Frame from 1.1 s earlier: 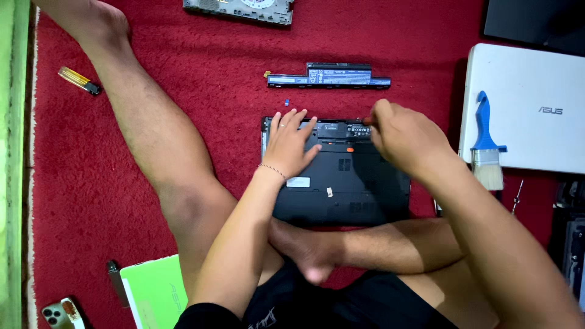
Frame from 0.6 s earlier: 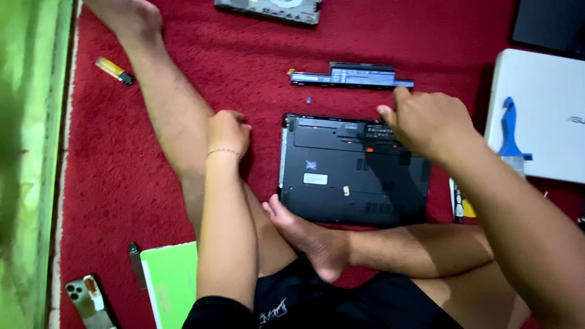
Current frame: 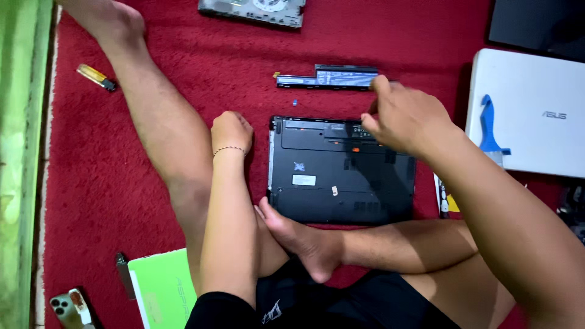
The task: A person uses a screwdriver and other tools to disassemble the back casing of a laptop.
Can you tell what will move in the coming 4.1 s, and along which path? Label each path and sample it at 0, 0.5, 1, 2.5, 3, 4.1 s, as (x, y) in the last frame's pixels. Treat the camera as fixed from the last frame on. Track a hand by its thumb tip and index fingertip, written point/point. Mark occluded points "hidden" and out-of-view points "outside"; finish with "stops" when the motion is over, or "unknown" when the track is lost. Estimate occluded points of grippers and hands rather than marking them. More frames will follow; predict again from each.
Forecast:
screwdriver with orange and black handle: hidden hidden (366, 118) hidden (361, 117) (383, 146)
left hand: (241, 126)/(246, 127) (257, 108)/(258, 106) (279, 115)/(282, 106) (306, 136)/(309, 127) (311, 138)/(314, 130) (316, 134)/(315, 128)
right hand: (359, 114)/(380, 99) (364, 103)/(383, 101) (372, 105)/(395, 106) (359, 109)/(384, 109) (364, 115)/(383, 104) (379, 148)/(394, 139)

